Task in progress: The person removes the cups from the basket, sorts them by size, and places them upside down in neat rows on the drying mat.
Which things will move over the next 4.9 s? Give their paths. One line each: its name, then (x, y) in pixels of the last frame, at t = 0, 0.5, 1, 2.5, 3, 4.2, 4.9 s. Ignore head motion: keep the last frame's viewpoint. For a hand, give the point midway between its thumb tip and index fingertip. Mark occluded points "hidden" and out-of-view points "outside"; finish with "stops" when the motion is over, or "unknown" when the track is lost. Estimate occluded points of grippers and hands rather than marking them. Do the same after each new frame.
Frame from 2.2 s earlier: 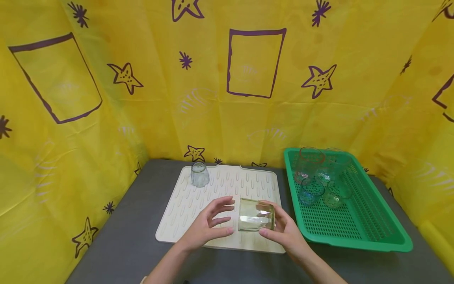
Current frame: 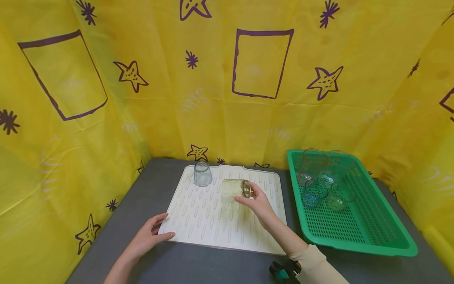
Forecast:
yellow-tinted glass cup: (236, 191) (234, 182) (233, 179) (226, 177) stops
right hand: (237, 190) (234, 182) (234, 177) (225, 174) (223, 174) (221, 174) (227, 175)

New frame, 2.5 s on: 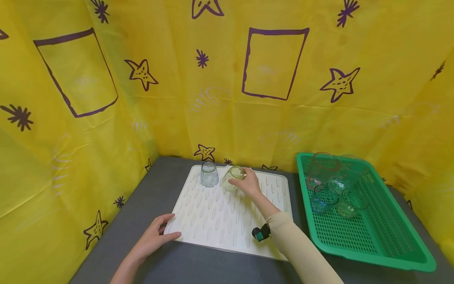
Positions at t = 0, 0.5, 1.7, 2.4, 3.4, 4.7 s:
right hand: (232, 175) (230, 175) (228, 175) (234, 176) (244, 182) (283, 200)

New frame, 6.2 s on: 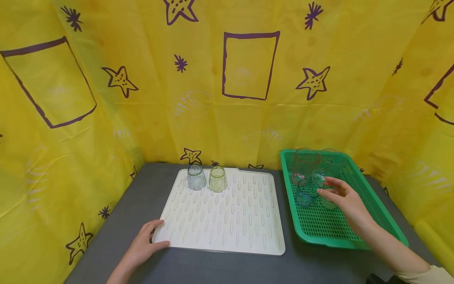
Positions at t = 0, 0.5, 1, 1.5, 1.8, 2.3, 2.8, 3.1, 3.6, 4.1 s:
pale green glass cup: (331, 196) (331, 196) (331, 196) (331, 196) (331, 196) (332, 195) (335, 195) (334, 192) (336, 187) (339, 182)
right hand: (322, 184) (332, 181) (335, 181) (338, 184) (339, 187) (338, 191) (338, 190) (338, 188) (342, 183) (346, 177)

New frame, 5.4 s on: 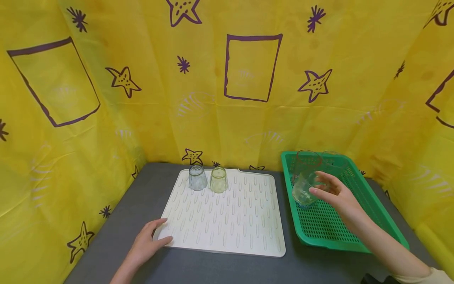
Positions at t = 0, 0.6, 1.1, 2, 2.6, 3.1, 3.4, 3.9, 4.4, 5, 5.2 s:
pale green glass cup: (309, 189) (292, 194) (281, 199) (267, 209) (263, 213) (260, 217) (260, 218) (259, 220) (257, 219) (255, 214) (255, 213)
left hand: (166, 231) (187, 220) (208, 217) (242, 213) (251, 214) (254, 216) (256, 218) (256, 220) (253, 218) (248, 213) (248, 212)
right hand: (315, 181) (295, 188) (285, 194) (270, 204) (264, 209) (260, 213) (259, 215) (258, 217) (260, 214) (260, 217) (259, 217)

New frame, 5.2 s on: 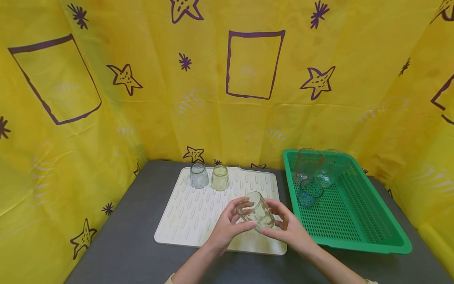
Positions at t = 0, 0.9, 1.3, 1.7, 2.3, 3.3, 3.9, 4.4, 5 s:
pale green glass cup: (257, 211) (258, 213) (258, 221) (259, 224) (259, 223) (257, 213) (254, 212) (252, 204) (250, 195)
left hand: (250, 211) (248, 211) (247, 212) (249, 218) (247, 218) (242, 210) (237, 210) (200, 209) (166, 216)
right hand: (260, 215) (261, 217) (260, 223) (259, 227) (259, 225) (258, 215) (255, 213) (253, 205) (252, 196)

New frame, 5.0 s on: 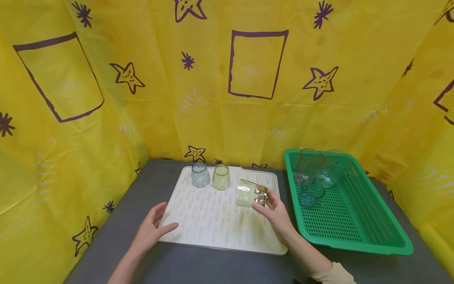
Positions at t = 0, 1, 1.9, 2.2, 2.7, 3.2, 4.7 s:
pale green glass cup: (251, 194) (250, 182) (249, 180) (248, 180) (247, 180) (245, 179) (243, 179)
left hand: (168, 214) (163, 223) (165, 226) stops
right hand: (253, 196) (252, 183) (249, 178) (249, 178) (247, 177) (245, 176) (240, 175)

